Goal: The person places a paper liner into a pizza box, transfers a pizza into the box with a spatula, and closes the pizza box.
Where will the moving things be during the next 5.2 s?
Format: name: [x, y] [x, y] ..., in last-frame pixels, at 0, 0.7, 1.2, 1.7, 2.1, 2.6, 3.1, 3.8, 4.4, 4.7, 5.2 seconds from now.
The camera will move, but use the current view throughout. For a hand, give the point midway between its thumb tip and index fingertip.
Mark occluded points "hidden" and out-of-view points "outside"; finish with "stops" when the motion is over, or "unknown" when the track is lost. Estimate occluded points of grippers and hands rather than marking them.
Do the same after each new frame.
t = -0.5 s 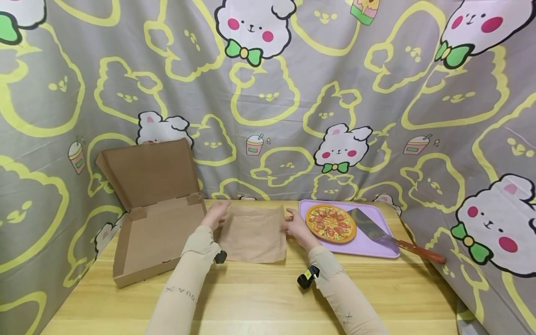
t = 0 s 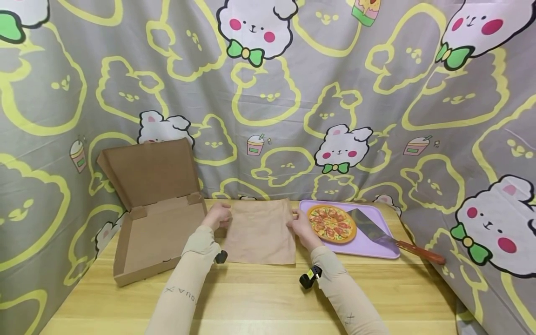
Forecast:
brown paper liner: [260, 232] [268, 220] [266, 210] [261, 204] [252, 201] [231, 201] [205, 204] [169, 214] [162, 224] [162, 227] [163, 229]
left hand: [231, 213] [235, 203] [233, 193] [227, 188] [215, 186] [193, 185] [165, 189] [127, 200] [120, 214] [120, 220] [120, 221]
right hand: [289, 220] [297, 209] [298, 201] [294, 194] [285, 191] [266, 192] [241, 194] [207, 200] [199, 210] [196, 211] [194, 212]

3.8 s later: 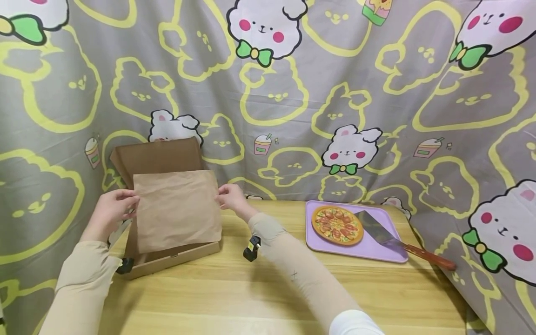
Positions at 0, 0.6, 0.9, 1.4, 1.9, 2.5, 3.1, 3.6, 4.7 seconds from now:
brown paper liner: [178, 210] [170, 221] [170, 223] [171, 225] [173, 230] stops
left hand: [137, 197] [131, 209] [130, 216] [130, 217] [136, 217] [140, 213] [152, 201] unknown
right hand: [214, 198] [206, 207] [204, 208] [201, 209] [203, 210] [199, 212] [186, 217] [181, 228] [179, 237]

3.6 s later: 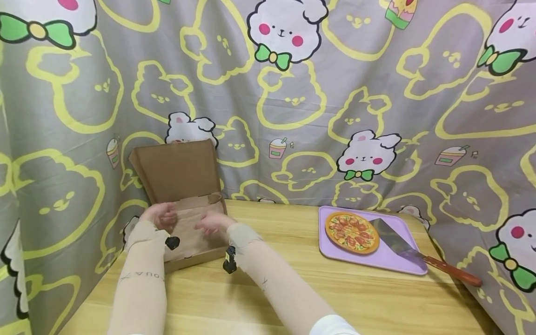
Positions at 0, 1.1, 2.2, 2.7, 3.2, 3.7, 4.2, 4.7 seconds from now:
right hand: [195, 229] [192, 239] [202, 237] [206, 207] [204, 192] [200, 210] [202, 209] [205, 205]

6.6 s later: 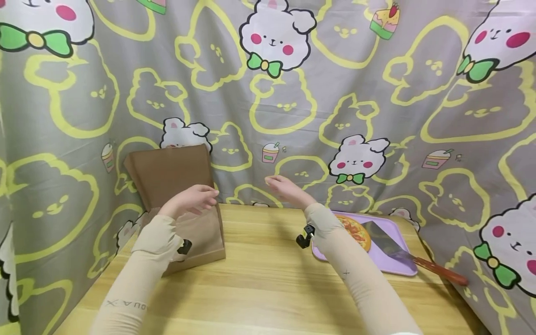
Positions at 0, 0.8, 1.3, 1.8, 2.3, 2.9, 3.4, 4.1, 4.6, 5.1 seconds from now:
metal spatula with wooden handle: [410, 257] [410, 257] [410, 257] [410, 257] [410, 257] [410, 257] [410, 253] [409, 252] [402, 235] [386, 223]
left hand: [216, 194] [250, 197] [269, 206] [284, 214] [296, 221] [310, 227] [313, 227] [310, 227] [308, 221] [326, 225]
right hand: [267, 179] [313, 199] [342, 213] [368, 219] [386, 229] [419, 242] [430, 264] [436, 276] [434, 259] [415, 250]

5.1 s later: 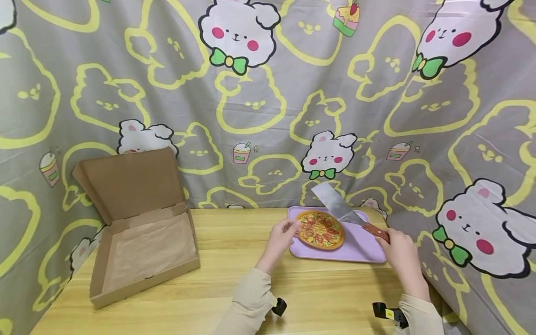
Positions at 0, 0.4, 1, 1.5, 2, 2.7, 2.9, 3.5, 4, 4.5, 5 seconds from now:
metal spatula with wooden handle: [358, 220] [350, 216] [344, 212] [340, 212] [335, 215] [341, 219] [341, 218] [347, 215] [358, 214] [365, 215] [370, 218]
left hand: [301, 223] [323, 222] [336, 221] [336, 217] [330, 217] [338, 221] [339, 223] [339, 223] [324, 216] [297, 216] [289, 228]
right hand: [385, 239] [377, 234] [369, 230] [364, 230] [357, 232] [357, 240] [357, 242] [362, 239] [372, 237] [379, 240] [386, 244]

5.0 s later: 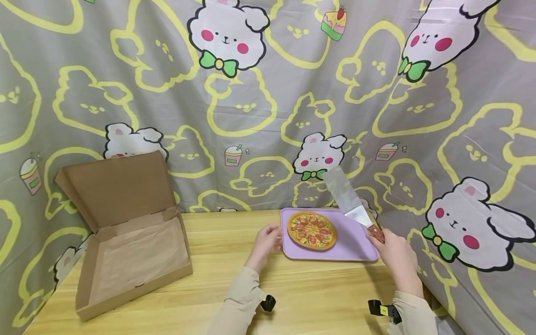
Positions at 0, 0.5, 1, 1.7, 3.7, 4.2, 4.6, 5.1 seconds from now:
metal spatula with wooden handle: [362, 218] [366, 219] [360, 220] [363, 221] hidden [370, 258] [355, 253] [337, 246]
left hand: [282, 230] [278, 238] [282, 242] stops

